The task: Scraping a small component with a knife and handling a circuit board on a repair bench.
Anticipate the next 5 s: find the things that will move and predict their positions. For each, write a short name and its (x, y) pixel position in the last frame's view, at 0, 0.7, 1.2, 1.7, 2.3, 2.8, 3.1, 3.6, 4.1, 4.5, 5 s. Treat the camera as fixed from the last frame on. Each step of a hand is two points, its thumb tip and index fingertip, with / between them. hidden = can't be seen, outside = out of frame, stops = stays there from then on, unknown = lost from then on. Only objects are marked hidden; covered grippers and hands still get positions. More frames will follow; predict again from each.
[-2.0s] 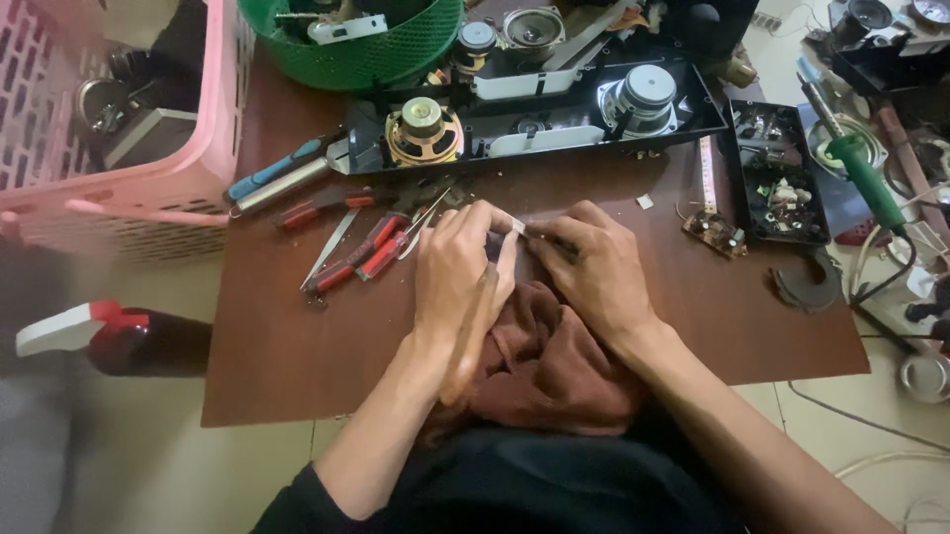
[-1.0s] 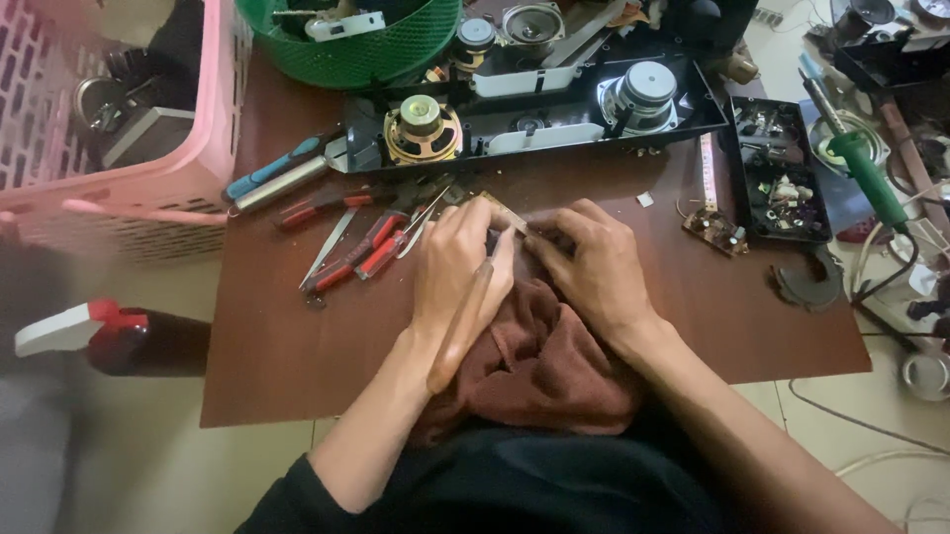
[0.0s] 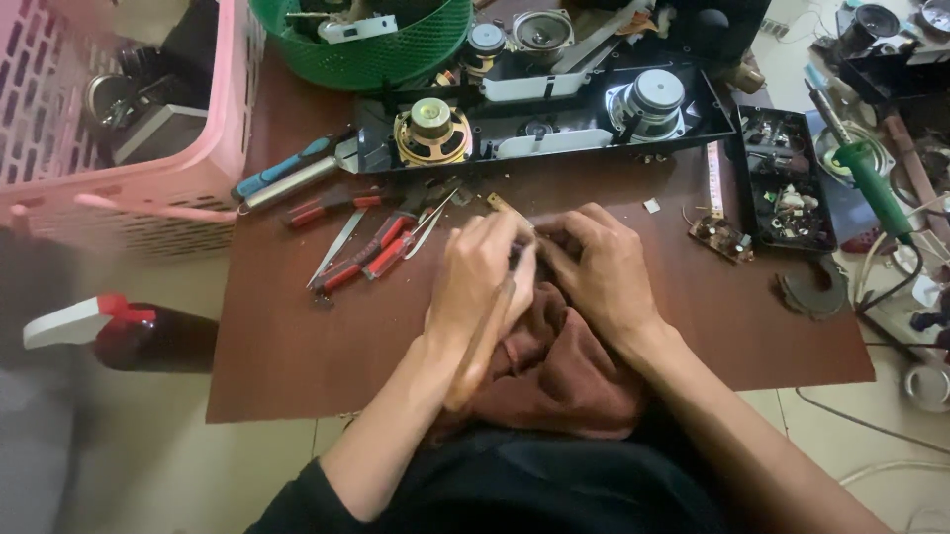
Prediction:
wooden-handled knife: (487, 326) (485, 326) (478, 330) (480, 333) (485, 331) (482, 331) (476, 323) (444, 314) (433, 316) (421, 298) (422, 304)
narrow circuit board strip: (533, 233) (533, 231) (529, 234) (532, 235) (535, 234) (537, 232) (534, 233) (526, 223) (525, 223) (559, 213) (545, 223)
left hand: (526, 251)/(526, 241) (530, 251)/(528, 242) (526, 255)/(521, 246) (529, 257)/(524, 248) (524, 246)/(521, 238) (526, 248)/(523, 240) (523, 256)/(523, 246) (511, 227)/(503, 224) (500, 226)/(492, 222) stops
right hand: (534, 246)/(536, 231) (533, 243)/(536, 227) (533, 245)/(538, 231) (535, 247)/(539, 230) (537, 244)/(540, 227) (536, 244)/(540, 227) (534, 244)/(539, 228) (526, 242)/(525, 216) (531, 249)/(536, 219) (541, 227)/(537, 223) (557, 238)/(555, 214)

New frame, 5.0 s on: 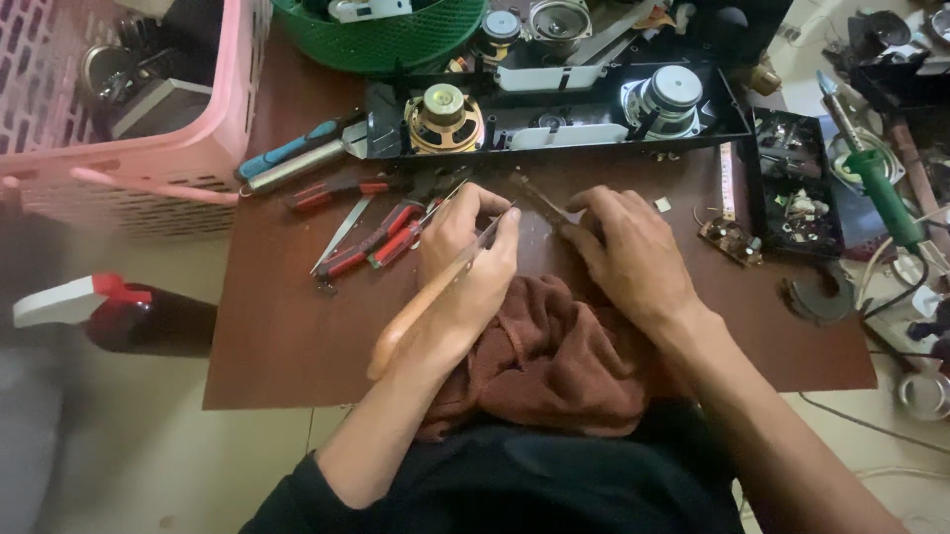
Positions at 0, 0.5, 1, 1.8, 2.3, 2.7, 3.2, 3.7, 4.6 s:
wooden-handled knife: (432, 294) (436, 280) (469, 299) (463, 293) (393, 337) (436, 287) (349, 319) (397, 301) (411, 313)
narrow circuit board strip: (560, 217) (554, 235) (554, 241) (554, 240) (550, 237) (558, 240) (571, 244) (571, 244) (564, 237)
green and tan circuit board: hidden hidden hidden hidden hidden hidden (471, 287) (504, 281) (478, 211)
brown cloth: (540, 359) (540, 359) (540, 359) (540, 359) (540, 359) (540, 359) (512, 377) (524, 385) (567, 369)
left hand: (510, 214)/(504, 212) (519, 221)/(511, 216) (508, 231)/(505, 224) (518, 232)/(515, 228) (489, 259)/(486, 259) (516, 207)/(513, 203) (456, 224)/(453, 233) (472, 223)/(467, 221) (480, 224)/(471, 218)
right hand: (569, 233)/(569, 208) (555, 250)/(567, 240) (559, 256)/(570, 246) (558, 256)/(570, 246) (553, 252)/(568, 244) (566, 257)/(582, 245) (476, 340)/(487, 263) (512, 327)/(536, 339) (565, 257)/(568, 239)

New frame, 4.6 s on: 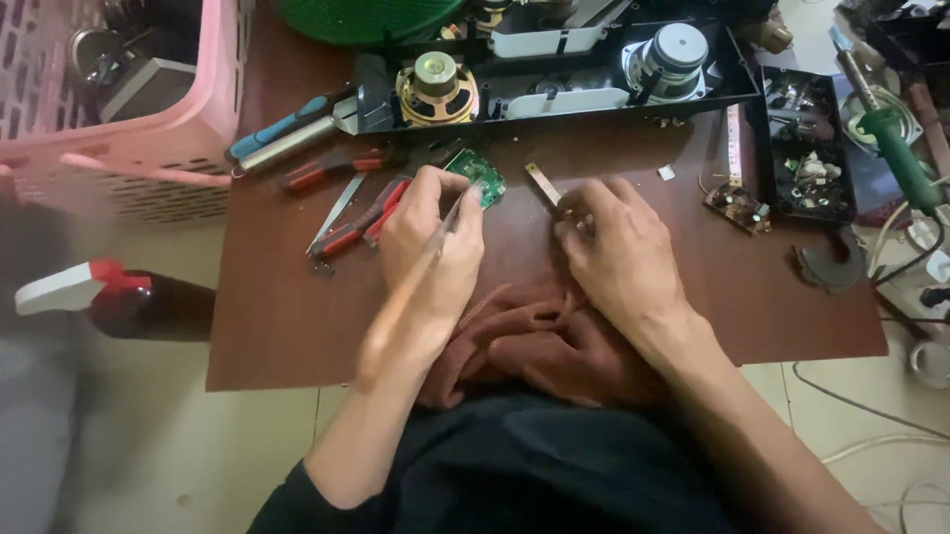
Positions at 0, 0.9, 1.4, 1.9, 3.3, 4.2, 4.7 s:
wooden-handled knife: (407, 289) (474, 311) (487, 316) (492, 322) (495, 295) (484, 289) (473, 288)
left hand: (474, 196)/(465, 190) (531, 220)/(528, 215) (532, 220)/(530, 215) (537, 222)/(534, 218) (535, 211)/(533, 202) (531, 215)/(529, 205) (523, 212)/(521, 205)

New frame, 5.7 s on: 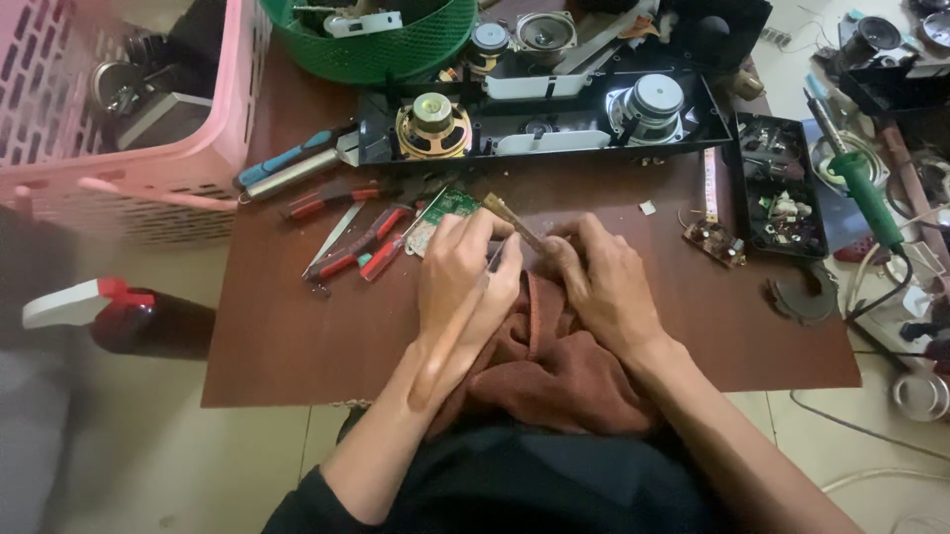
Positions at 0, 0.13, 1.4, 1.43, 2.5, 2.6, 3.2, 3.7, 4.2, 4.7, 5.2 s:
wooden-handled knife: (456, 323) (451, 316) (466, 328) (466, 328) (505, 335) (501, 326) (508, 296) (488, 302) (457, 311) (457, 315) (450, 307)
left hand: (511, 246)/(508, 241) (508, 241)/(502, 237) (527, 252)/(522, 245) (527, 252)/(522, 246) (535, 250)/(534, 250) (535, 251)/(534, 253) (535, 250)/(531, 243) (525, 249)/(521, 243) (513, 247)/(514, 245) (507, 243)/(504, 238) (514, 217)/(506, 215)

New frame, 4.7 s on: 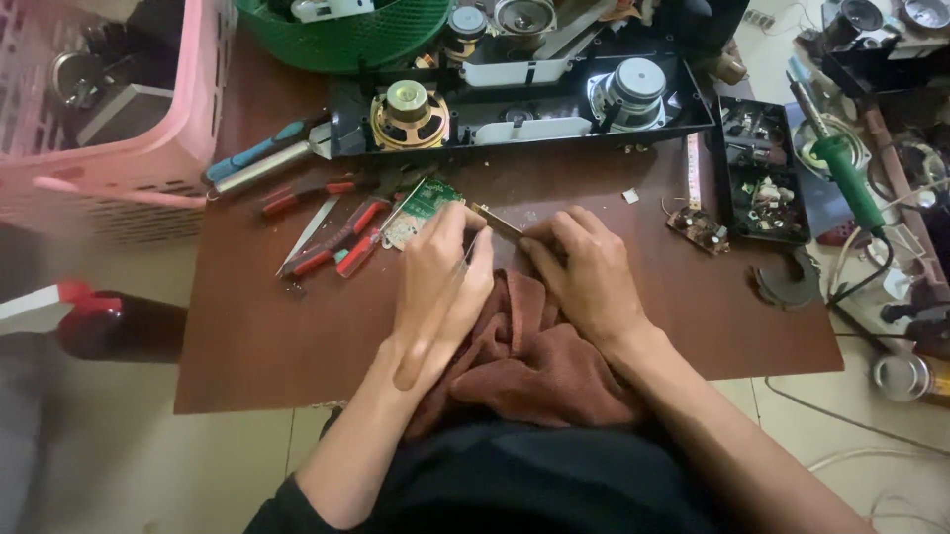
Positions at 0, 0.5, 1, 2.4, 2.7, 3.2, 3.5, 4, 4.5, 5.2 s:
wooden-handled knife: (436, 311) (429, 304) (421, 301) (409, 306) (396, 298) (387, 298) (384, 309) (495, 334) (535, 288) (327, 158)
narrow circuit board strip: (517, 231) (514, 238) (513, 229) (524, 213) (496, 221) (483, 229) (483, 230) (529, 221) (525, 229) (510, 228)
green and tan circuit board: (422, 212) (422, 212) (422, 212) (422, 212) (422, 212) (422, 212) (422, 212) (442, 232) (463, 231) (349, 203)
left hand: (487, 236)/(483, 231) (493, 210)/(484, 208) (488, 224)/(482, 222) (487, 231)/(481, 229) (485, 226)/(476, 225) (465, 216)/(460, 219) (457, 219)/(449, 220) (447, 227)/(444, 210) (484, 243)/(453, 257) (338, 193)/(314, 214)
right hand: (527, 245)/(532, 236) (530, 240)/(540, 242) (522, 248)/(530, 230) (518, 230)/(540, 226) (525, 246)/(527, 244) (514, 246)/(507, 225) (499, 246)/(493, 249) (546, 233)/(546, 228) (532, 244)/(545, 233) (536, 223)/(534, 211)

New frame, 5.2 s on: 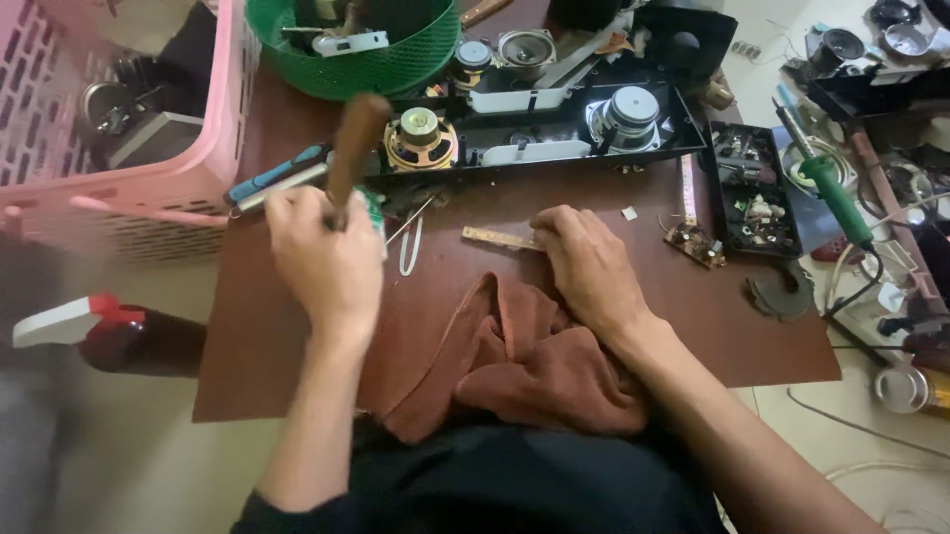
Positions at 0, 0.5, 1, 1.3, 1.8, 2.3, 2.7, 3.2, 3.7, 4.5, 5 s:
wooden-handled knife: (347, 175) (217, 238) (412, 327) (424, 333) (469, 367) (477, 362) (480, 369) (486, 371) (475, 358) (477, 367) (482, 360)
left hand: (356, 208)/(334, 227) (316, 177)/(343, 207) (487, 252)/(486, 228) (489, 251)/(489, 248) (507, 270)/(508, 264) (504, 264)/(500, 263) (502, 268)/(502, 265) (509, 272)/(512, 266) (507, 261)/(504, 264) (502, 268)/(504, 266) (508, 263)/(505, 264)
right hand: (542, 237)/(539, 225) (532, 254)/(540, 238) (519, 263)/(532, 252) (521, 264)/(534, 254) stops

